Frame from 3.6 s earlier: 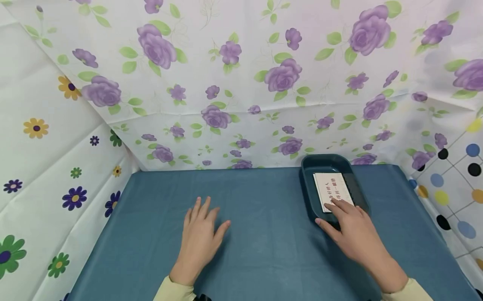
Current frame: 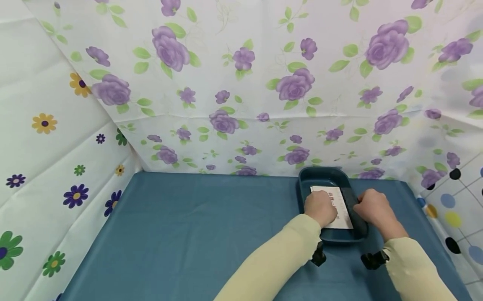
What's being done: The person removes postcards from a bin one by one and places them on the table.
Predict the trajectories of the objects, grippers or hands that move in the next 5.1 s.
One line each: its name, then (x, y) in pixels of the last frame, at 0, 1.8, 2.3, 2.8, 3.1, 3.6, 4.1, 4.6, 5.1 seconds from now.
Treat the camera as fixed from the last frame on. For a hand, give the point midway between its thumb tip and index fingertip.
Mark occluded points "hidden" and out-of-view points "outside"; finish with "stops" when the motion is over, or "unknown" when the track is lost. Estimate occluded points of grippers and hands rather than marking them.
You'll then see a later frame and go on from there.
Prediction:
white postcard with two columns of red text: (334, 204) (326, 194) (302, 181) (269, 174) (254, 173) (222, 177) (182, 184) (152, 192) (146, 202)
left hand: (325, 208) (312, 192) (287, 179) (255, 172) (239, 172) (208, 175) (168, 182) (139, 192) (132, 203)

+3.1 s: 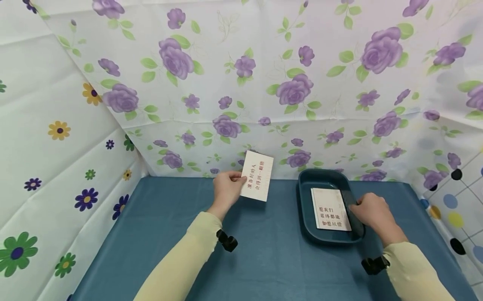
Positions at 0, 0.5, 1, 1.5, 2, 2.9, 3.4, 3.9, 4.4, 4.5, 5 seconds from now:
white postcard with two columns of red text: (257, 176) (225, 180) (187, 186) (158, 195) (152, 205) (156, 204) stops
left hand: (242, 175) (211, 178) (174, 185) (145, 195) (139, 206) (143, 206) (145, 205) (147, 203) (192, 179) (206, 175) (273, 181)

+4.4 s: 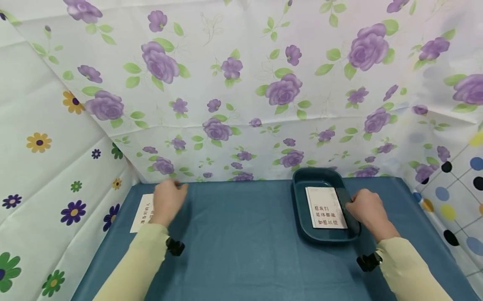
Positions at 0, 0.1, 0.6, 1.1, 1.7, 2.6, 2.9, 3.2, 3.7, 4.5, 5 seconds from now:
white postcard with three rows of red text: (326, 207) (326, 207) (326, 207) (326, 207) (328, 206) (328, 207) (328, 205) (329, 202) (324, 196) (311, 183) (302, 179)
left hand: (184, 184) (198, 180) (266, 182) (312, 199) (321, 212) (316, 206) (313, 200) (315, 203) (312, 195) (297, 185) (286, 183)

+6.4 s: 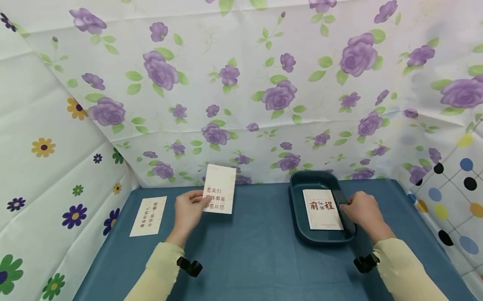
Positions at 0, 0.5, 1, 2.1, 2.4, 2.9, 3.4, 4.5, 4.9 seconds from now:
white postcard with three rows of red text: (219, 189) (182, 192) (163, 206) (160, 216) stops
left hand: (207, 193) (170, 198) (152, 209) (147, 221) (147, 221) (147, 222) (148, 223) (251, 186) (286, 192)

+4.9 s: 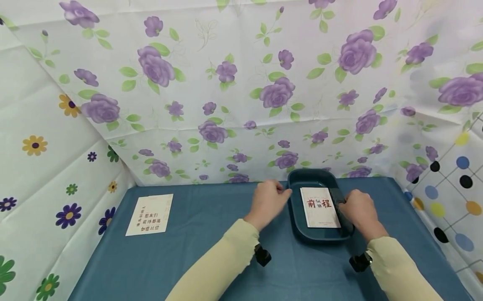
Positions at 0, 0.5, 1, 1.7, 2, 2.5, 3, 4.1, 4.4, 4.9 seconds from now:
white postcard with large red characters: (320, 207) (320, 207) (322, 206) (321, 206) (321, 205) (322, 202) (318, 199) (311, 192) (306, 190) (292, 186)
left hand: (284, 190) (314, 206) (315, 212) (311, 207) (307, 201) (305, 201) (305, 198) (294, 191) (290, 190) (276, 186)

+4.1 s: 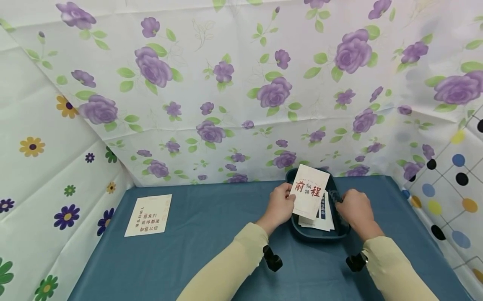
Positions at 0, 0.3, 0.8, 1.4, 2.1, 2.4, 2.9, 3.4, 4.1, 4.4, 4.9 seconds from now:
white postcard with large red characters: (309, 191) (304, 189) (290, 185) (267, 179) (237, 178) (222, 181) (192, 193) (172, 207) (168, 213) stops
left hand: (292, 190) (288, 189) (274, 185) (252, 180) (224, 180) (208, 183) (180, 194) (160, 209) (153, 217) stops

